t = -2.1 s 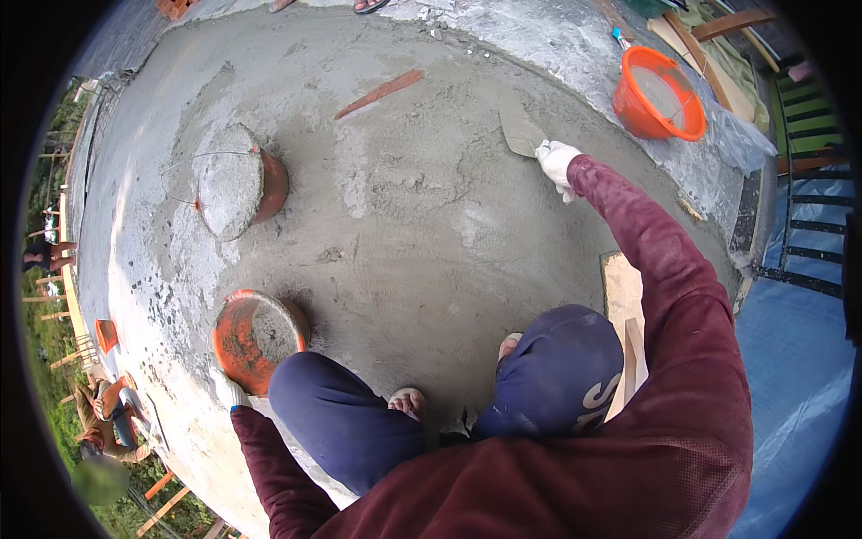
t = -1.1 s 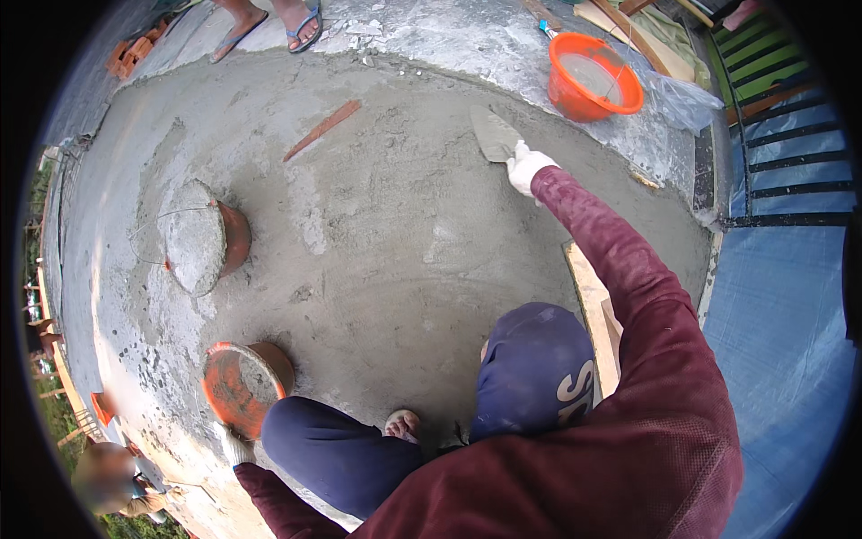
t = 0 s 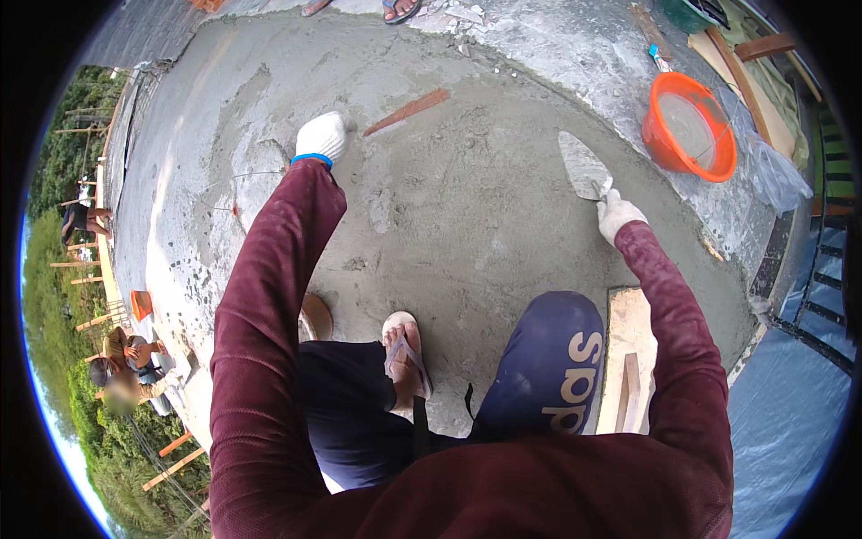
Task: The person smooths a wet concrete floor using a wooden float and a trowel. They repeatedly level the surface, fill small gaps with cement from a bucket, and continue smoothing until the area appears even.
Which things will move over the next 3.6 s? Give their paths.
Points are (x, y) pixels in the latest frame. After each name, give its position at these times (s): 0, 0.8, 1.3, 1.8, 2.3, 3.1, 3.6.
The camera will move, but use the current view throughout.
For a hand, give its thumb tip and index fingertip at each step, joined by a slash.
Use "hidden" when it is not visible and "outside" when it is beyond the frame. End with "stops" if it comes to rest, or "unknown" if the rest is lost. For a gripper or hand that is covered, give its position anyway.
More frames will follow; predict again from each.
metal trowel with wooden handle: (587, 172) (600, 213) (682, 258) (467, 180) (481, 173) (416, 250) (387, 257)
left hand: (351, 131)/(351, 130) (411, 112)/(399, 108) (397, 113)/(391, 109) outside (187, 349)/(201, 329) (343, 395)/(346, 357) (340, 426)/(336, 395)
right hand: (600, 204)/(612, 201) (611, 263)/(623, 263) (679, 275)/(676, 288) (503, 208)/(505, 195) (502, 195)/(508, 189) (452, 257)/(453, 238) (421, 254)/(431, 262)

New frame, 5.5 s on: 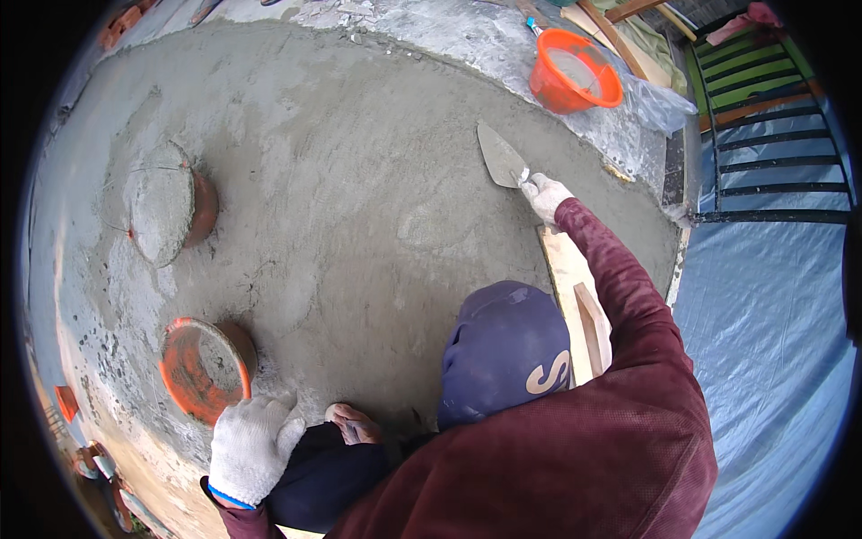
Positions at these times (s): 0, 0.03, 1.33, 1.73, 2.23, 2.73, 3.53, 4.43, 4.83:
metal trowel with wooden handle: (506, 162) (506, 161) (229, 367) stops
long wooden float: (579, 307) (579, 307) (579, 307) (571, 282) (460, 88) (493, 99) (518, 140) (603, 277) (600, 282)
left hand: (301, 426)/(288, 401) (300, 422)/(287, 398) (341, 473)/(332, 448) (376, 378)/(372, 366) (339, 270)/(331, 265) (176, 412)/(183, 408) (84, 246)/(86, 217) (233, 126)/(213, 143) (138, 307)/(144, 294)
right hand: (520, 180)/(529, 184) (523, 179)/(531, 183) (491, 187)/(516, 154) (564, 282)/(581, 269) (416, 90)/(426, 81) (466, 112)/(478, 104) (469, 136)/(475, 122) (590, 266)/(604, 254) (594, 273)/(611, 258)

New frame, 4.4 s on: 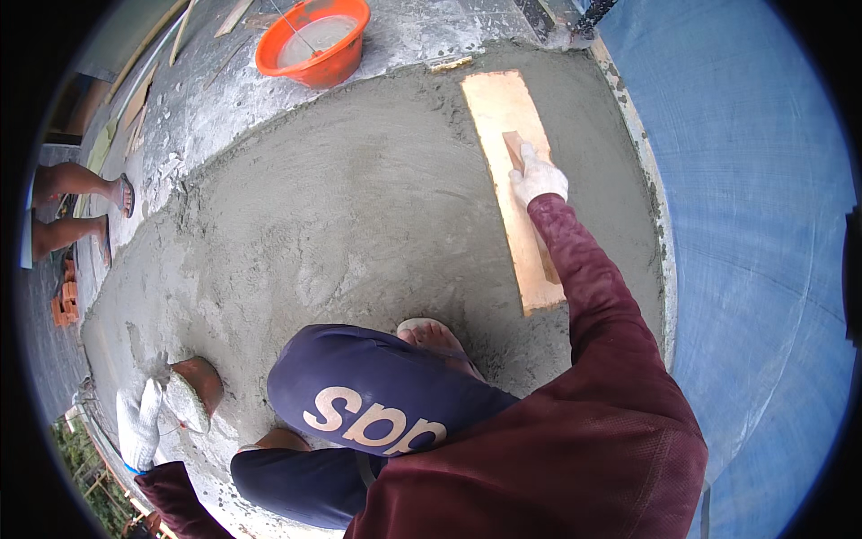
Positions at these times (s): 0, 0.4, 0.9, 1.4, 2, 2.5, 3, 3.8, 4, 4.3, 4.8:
long wooden float: (524, 182) (521, 190) (435, 240) (231, 215) (199, 201) (216, 195) (253, 248) (260, 278) (311, 281) (284, 216) (566, 255)
left hand: (150, 377)/(155, 383) (193, 474)/(197, 463) (184, 423)/(189, 400) (209, 457)/(207, 441) outside/(273, 535) outside outside (229, 501)/(235, 483) (253, 475)/(262, 460) (237, 403)/(239, 385) (282, 395)/(285, 378)
right hand: (511, 175)/(520, 149) (517, 181)/(526, 151) (458, 248)/(441, 216) (246, 211)/(231, 200) (210, 203)/(196, 199) (237, 182)/(221, 176) (270, 228)/(250, 220) (265, 286)/(251, 281) (320, 290)/(295, 297) (279, 220)/(256, 212) (571, 265)/(584, 235)

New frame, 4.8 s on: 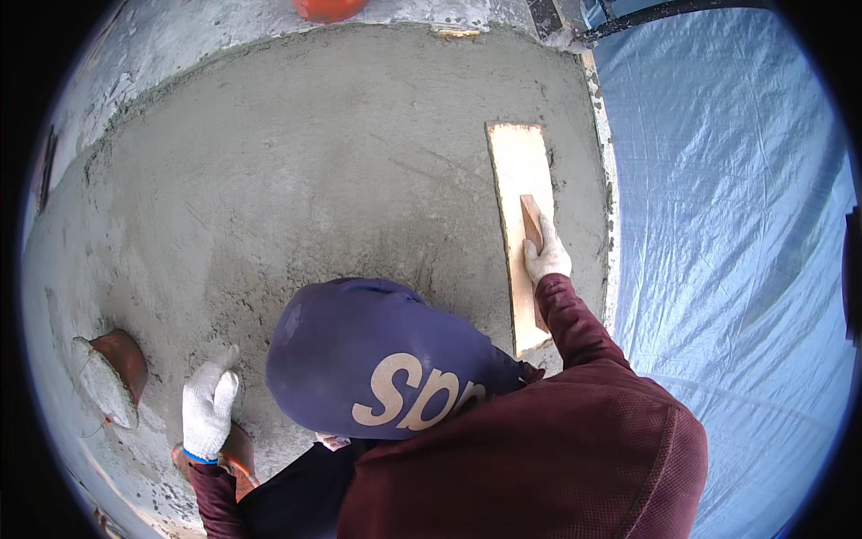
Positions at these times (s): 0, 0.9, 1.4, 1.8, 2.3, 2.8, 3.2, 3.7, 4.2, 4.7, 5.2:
long wooden float: (528, 234) (564, 284) (427, 147) (350, 160) (219, 245) (349, 91) (479, 143) (194, 139) (318, 72) (260, 82) (197, 209)
left hand: (232, 376)/(231, 354) (188, 351)/(188, 375) (163, 371)/(170, 355) (175, 459)/(180, 432) (191, 429)/(186, 404) (196, 369)/(194, 350) (198, 409)/(199, 391) (183, 382)/(185, 365) outside outside outside/(172, 520)
right hand: (529, 245)/(544, 218) (559, 293)/(578, 272) (432, 158)/(431, 123) (347, 170)/(327, 136) (216, 262)/(188, 259) (358, 101)/(347, 75) (488, 158)/(487, 122) (184, 152)/(166, 137) (332, 76)/(310, 57) (273, 84)/(250, 69) (182, 228)/(159, 235)

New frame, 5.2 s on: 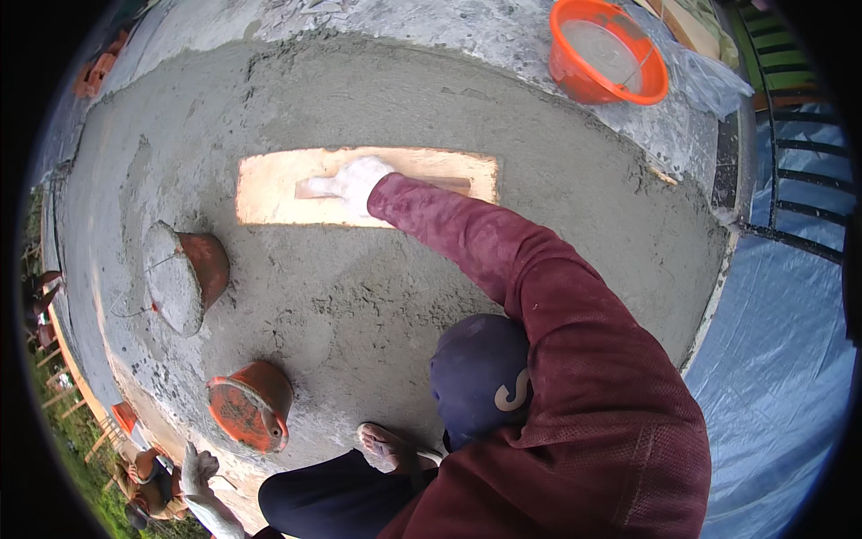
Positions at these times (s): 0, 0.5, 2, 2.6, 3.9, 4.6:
long wooden float: (364, 187) (561, 208) (609, 396) (618, 356) (567, 325) (593, 414)
left hand: (182, 483)/(184, 440) (293, 344)/(294, 324) (435, 140)/(425, 131) (344, 271)/(346, 241) outside outside
right hand: (340, 196)/(311, 186) (555, 217)/(555, 182) (606, 398)/(626, 394) (619, 350)/(644, 342) (565, 346)/(587, 288) (585, 423)/(622, 410)

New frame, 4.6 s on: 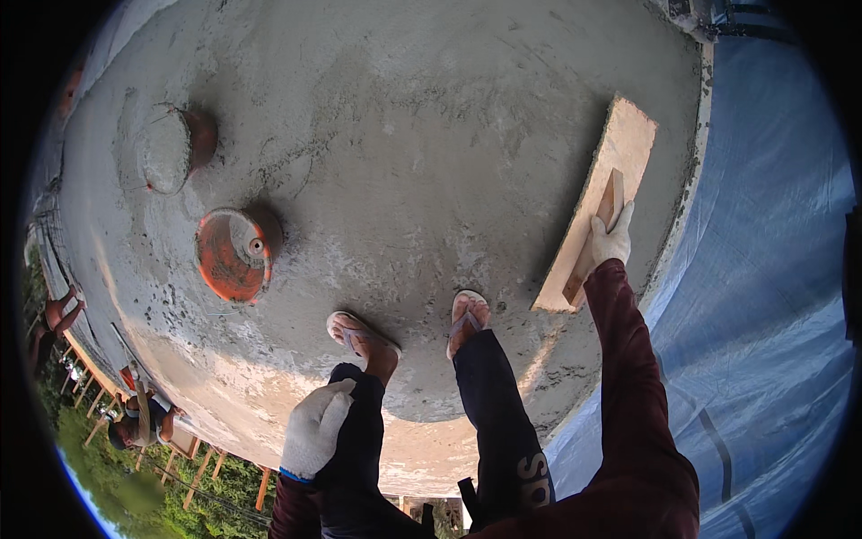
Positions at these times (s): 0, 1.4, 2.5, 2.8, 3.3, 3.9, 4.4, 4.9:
long wooden float: (603, 209) (505, 131) (387, 106) (356, 199) (342, 244) (343, 218) (335, 157) (305, 113)
cement-stained, nearly empty orange bucket: (238, 252) (238, 252) (210, 312) (220, 324) (212, 331) stops
left hand: (345, 397)/(351, 388) (218, 308)/(219, 306) (164, 361)/(168, 356) (179, 358)/(182, 351) (202, 347)/(197, 311) (337, 372)/(339, 336) (320, 375)/(331, 340) (330, 379)/(341, 349)
right hand: (596, 219)/(634, 203) (510, 140)/(517, 102) (386, 123)/(372, 90) (384, 212)/(359, 190) (361, 254)/(330, 250) (366, 223)/(330, 220) (358, 168)/(336, 147) (310, 117)/(296, 88)

